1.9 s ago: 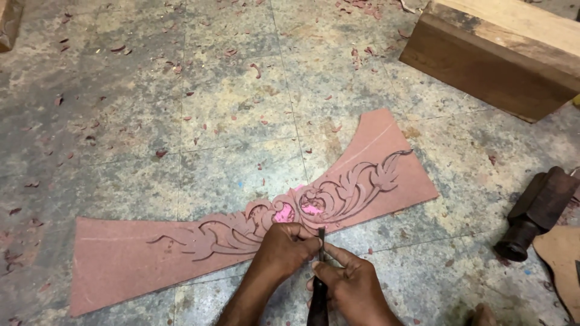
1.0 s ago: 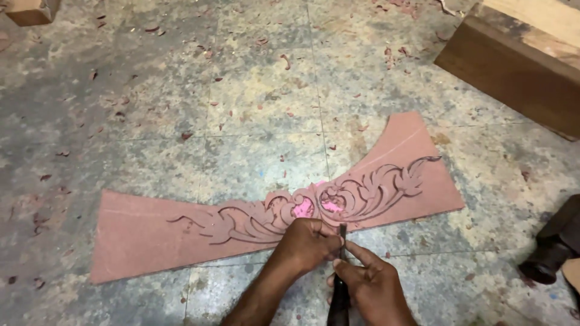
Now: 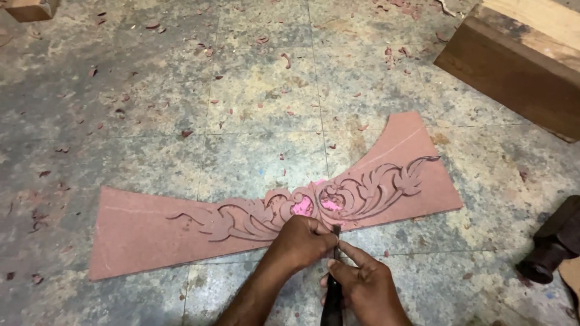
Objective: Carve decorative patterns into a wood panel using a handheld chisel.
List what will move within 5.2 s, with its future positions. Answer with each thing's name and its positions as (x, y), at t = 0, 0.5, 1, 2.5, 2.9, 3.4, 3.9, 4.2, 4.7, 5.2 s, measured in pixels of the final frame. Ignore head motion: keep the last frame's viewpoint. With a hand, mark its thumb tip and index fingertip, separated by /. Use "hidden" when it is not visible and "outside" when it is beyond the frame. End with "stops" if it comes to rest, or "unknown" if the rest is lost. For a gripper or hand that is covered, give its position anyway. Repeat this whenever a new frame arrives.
black-handled chisel: (334, 275) (331, 272) (329, 272) (333, 268) (333, 269) (330, 268) (349, 274) (362, 269) (378, 267) (378, 268)
left hand: (333, 240)/(329, 246) (332, 239)/(327, 246) (331, 238)/(329, 245) (335, 234)/(334, 245) (334, 238)/(331, 248) (329, 231)/(328, 244) (334, 232)/(331, 228) (337, 238)/(332, 226) (335, 248)/(344, 236) (330, 245)/(338, 238)
right hand: (331, 263)/(332, 246) (328, 263)/(328, 242) (327, 265)/(329, 241) (331, 262)/(335, 237) (328, 260)/(336, 241) (327, 259)/(327, 232) (354, 253)/(343, 245) (370, 255)/(358, 245) (385, 256)/(371, 251) (379, 259)/(368, 251)

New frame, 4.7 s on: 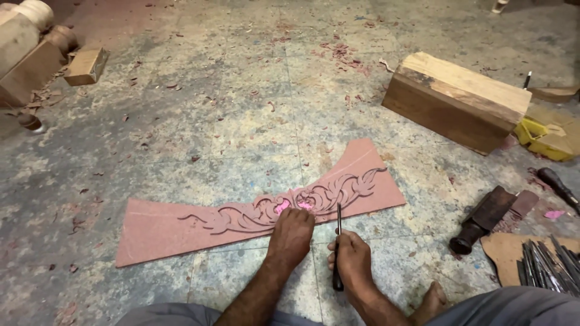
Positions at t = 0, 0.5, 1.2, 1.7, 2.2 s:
black-handled chisel: (338, 246) (338, 247) (329, 256) (342, 243) (367, 229)
left hand: (304, 231)/(311, 222) (301, 229)/(306, 224) (277, 224)/(273, 216) (315, 295)/(308, 275) (332, 325)/(317, 318)
right hand: (342, 236)/(333, 235) (338, 238)/(330, 235) (325, 248)/(326, 251) (337, 235)/(338, 237) (366, 220)/(363, 222)

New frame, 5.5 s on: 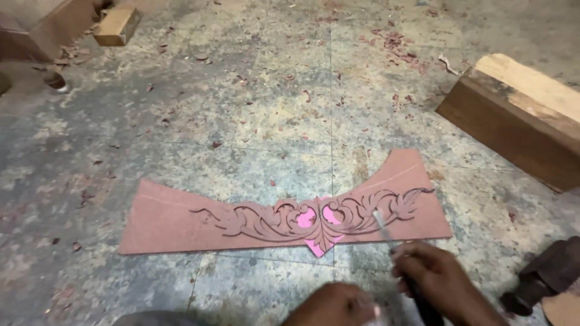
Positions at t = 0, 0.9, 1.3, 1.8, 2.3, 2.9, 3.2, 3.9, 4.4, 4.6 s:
black-handled chisel: (404, 267) outside (425, 308) (436, 275) (427, 271) (424, 266) (429, 267) (390, 256) (380, 252) (384, 249)
pink carved wood panel: (299, 220) (299, 220) (299, 220) (299, 220) (299, 220) (299, 220) (299, 220) (299, 220) (302, 234) (303, 233)
right hand: (399, 256)/(399, 260) (381, 323)/(378, 325) (417, 307)/(410, 304) (423, 268)/(423, 270) (412, 260)/(417, 265) (415, 257)/(415, 260) (420, 260)/(419, 262) (388, 263)/(388, 257) (377, 257)/(380, 247) (381, 255)/(382, 242)

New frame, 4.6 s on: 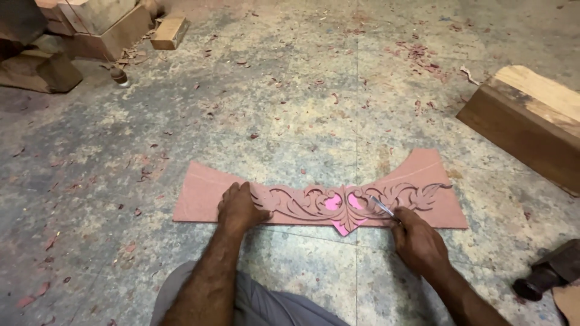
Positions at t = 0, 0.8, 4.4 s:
black-handled chisel: (399, 220) (408, 233) hidden
pink carved wood panel: (326, 205) (334, 219) (379, 227)
left hand: (270, 216)/(247, 187) (274, 223)/(257, 194) outside
right hand: (395, 225)/(397, 215) (407, 240)/(407, 234) (485, 292)/(479, 290)

